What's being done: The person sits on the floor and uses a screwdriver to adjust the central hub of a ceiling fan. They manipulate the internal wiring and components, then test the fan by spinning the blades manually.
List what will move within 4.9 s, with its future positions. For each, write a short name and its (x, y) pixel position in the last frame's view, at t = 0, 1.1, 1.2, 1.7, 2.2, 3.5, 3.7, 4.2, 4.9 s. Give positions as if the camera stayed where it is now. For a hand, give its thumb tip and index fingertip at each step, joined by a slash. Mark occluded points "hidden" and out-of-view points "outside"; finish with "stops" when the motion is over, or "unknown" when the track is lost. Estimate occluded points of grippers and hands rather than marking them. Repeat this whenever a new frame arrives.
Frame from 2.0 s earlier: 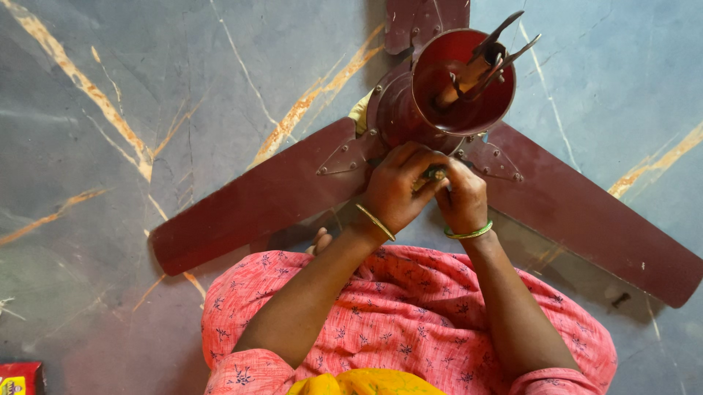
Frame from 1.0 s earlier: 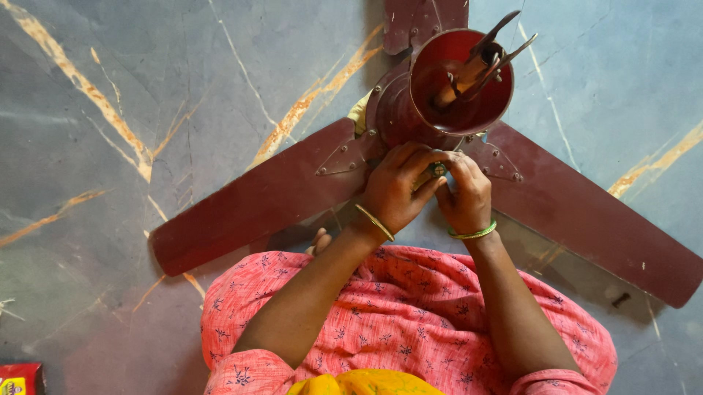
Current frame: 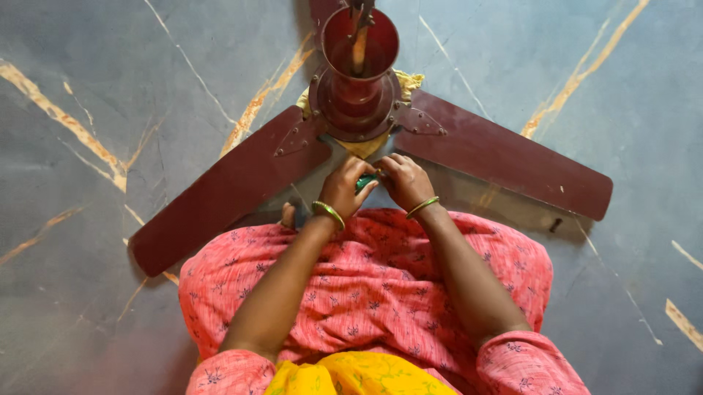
maroon ceiling fan: (355, 101) (355, 101) (355, 101) (355, 101) (355, 101) (355, 101) (355, 101) (379, 83) (363, 93)
green-handled screwdriver: (366, 181) (344, 186) (344, 184) (342, 175) (341, 168) (435, 160) (446, 149) (439, 164) (439, 164)
left hand: (376, 184)/(370, 173) (337, 195)/(339, 186) (334, 195)/(338, 187) (332, 193)/(339, 185) (337, 200)/(338, 180) (415, 178)/(421, 170) (422, 178)/(433, 159) (366, 42)/(354, 2) (342, 45)/(350, 53)
right hand: (381, 176)/(380, 168) (401, 189)/(400, 180) (416, 185)/(414, 177) (552, 204)/(559, 197) (538, 209)/(548, 195) (525, 216)/(526, 210) (520, 214)/(522, 207) (524, 212)/(525, 202) (519, 242)/(523, 234)

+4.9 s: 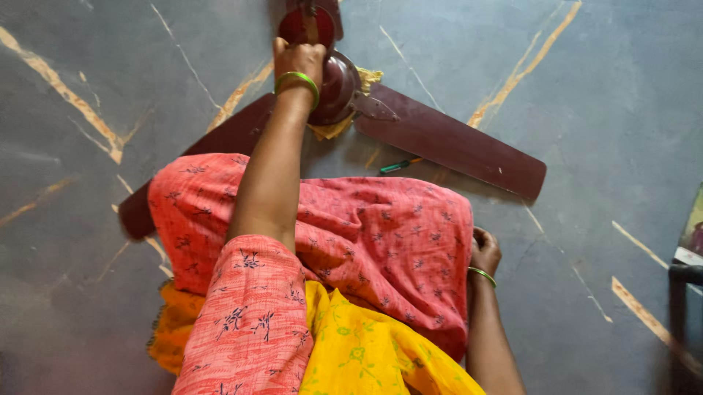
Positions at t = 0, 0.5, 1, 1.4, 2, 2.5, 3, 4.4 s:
maroon ceiling fan: (327, 88) (326, 89) (319, 90) (314, 89) (310, 92) (306, 104) (293, 89) (293, 89)
small metal bolt: hidden hidden (492, 227) (442, 197) (440, 191) (435, 181) (376, 146) (319, 91)
left hand: (313, 56)/(319, 63) (329, 67)/(331, 74) (314, 99)/(287, 62) (329, 71)/(309, 47) (323, 84)/(313, 64) (326, 99)/(309, 76) (274, 85)/(259, 53) (315, 87)/(316, 96)
right hand: (471, 236)/(474, 229) (490, 250)/(494, 242) (494, 231)/(500, 223) (451, 202)/(453, 195) (449, 196)/(451, 189) (442, 187)/(444, 178) (379, 154)/(386, 141) (318, 100)/(321, 89)

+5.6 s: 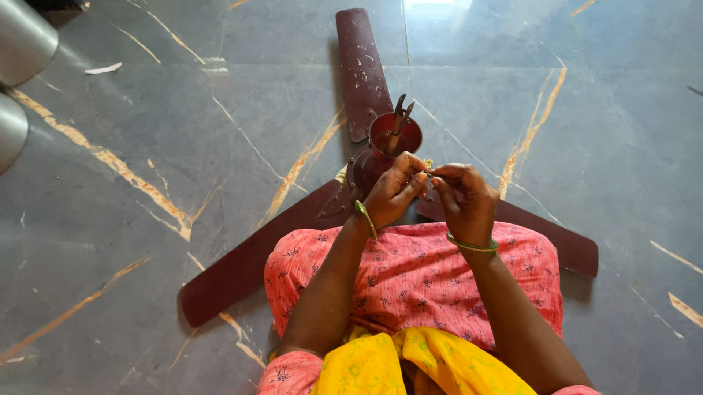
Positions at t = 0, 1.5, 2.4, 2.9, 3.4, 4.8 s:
maroon ceiling fan: (379, 170) (379, 170) (379, 170) (379, 170) (393, 167) (398, 173)
small metal bolt: (429, 173) (420, 163) (418, 163) (429, 151) (428, 125) (423, 122)
left hand: (423, 176)/(425, 172) (413, 159)/(409, 165) (409, 156)/(410, 175) (396, 142)/(397, 142) (399, 137)/(400, 133) (403, 142)/(402, 141)
right hand: (436, 180)/(440, 171) (425, 170)/(423, 168) (425, 166)/(424, 165) (434, 157)/(441, 152) (434, 133)/(441, 129) (427, 125)/(432, 123)

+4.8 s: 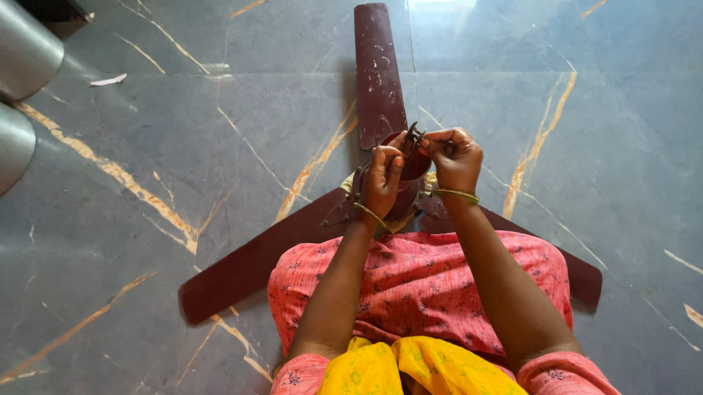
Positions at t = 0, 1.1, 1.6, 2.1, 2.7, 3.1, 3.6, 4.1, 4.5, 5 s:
maroon ceiling fan: (395, 189) (388, 187) (389, 189) (392, 191) (393, 190) (389, 189) (387, 186) (385, 186) (382, 187) (379, 187)
left hand: (400, 157)/(399, 156) (414, 167)/(412, 163) (398, 154)/(401, 154) (395, 160)/(397, 159) (398, 163)/(398, 161) (398, 168)/(402, 166) (400, 174)/(402, 172) (401, 163)/(401, 160) (399, 154)/(396, 148) (393, 155)/(390, 153)
right hand: (424, 141)/(429, 138) (434, 144)/(436, 140) (428, 148)/(434, 139) (427, 150)/(434, 141) (427, 151)/(427, 139) (429, 153)/(428, 140) (430, 155)/(430, 142) (429, 149)/(431, 137) (433, 147)/(440, 127) (407, 248)/(410, 210)

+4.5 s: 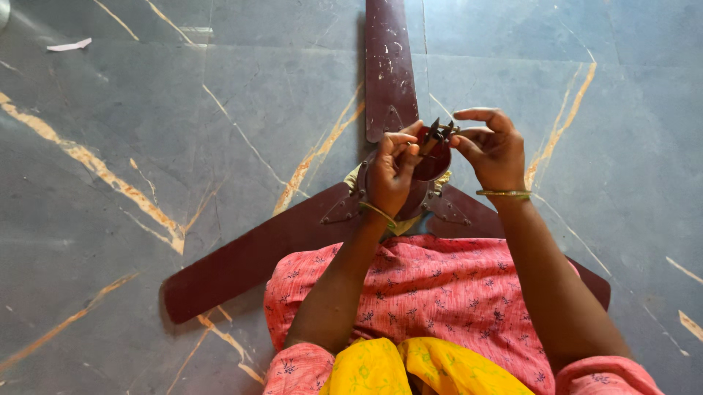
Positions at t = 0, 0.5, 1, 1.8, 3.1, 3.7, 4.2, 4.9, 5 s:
maroon ceiling fan: (398, 184) (394, 183) (389, 180) stops
small metal bolt: (449, 129) (442, 128) (442, 128) (442, 128) (433, 130) (431, 126) (434, 126) (433, 119) (433, 115)
left hand: (416, 147)/(413, 141) (409, 147)/(406, 145) (417, 159)/(414, 155) (413, 158)/(410, 153) (413, 157)/(411, 153) (420, 167)/(412, 160) stops
right hand: (453, 141)/(463, 120) (412, 242)/(419, 203) (403, 237)/(407, 203) (409, 231)/(405, 197) (435, 133)/(436, 119) (431, 133)/(425, 109) (437, 133)/(422, 118) (438, 134)/(429, 108) (439, 131)/(435, 105)

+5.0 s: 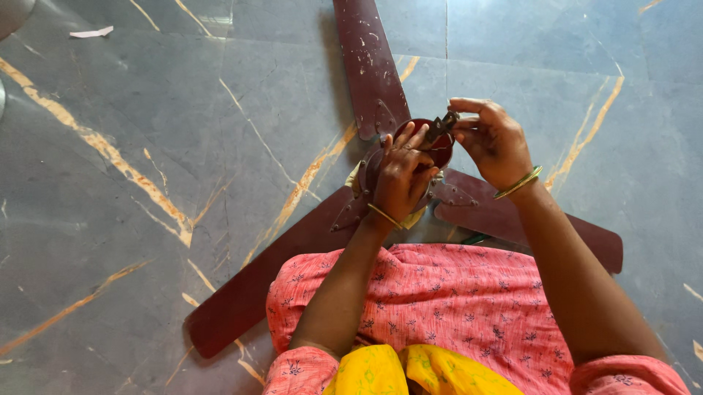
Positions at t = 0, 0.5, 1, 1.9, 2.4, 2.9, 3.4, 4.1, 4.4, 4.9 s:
left hand: (436, 169)/(427, 163) (442, 170)/(432, 162) (442, 172)/(433, 164) (443, 169)/(433, 162) (444, 170)/(434, 161) (444, 169)/(434, 161) (443, 168)/(434, 161) (442, 168)/(433, 158) (440, 167)/(432, 158) (408, 146)/(405, 140)
right hand: (457, 133)/(454, 106) (463, 121)/(461, 112) (468, 117)/(463, 107) (465, 113)/(462, 109) (464, 112)/(460, 110) (467, 112)/(461, 108) (464, 124)/(460, 116) (456, 137)/(454, 115) (461, 128)/(469, 96) (442, 108)/(430, 102)

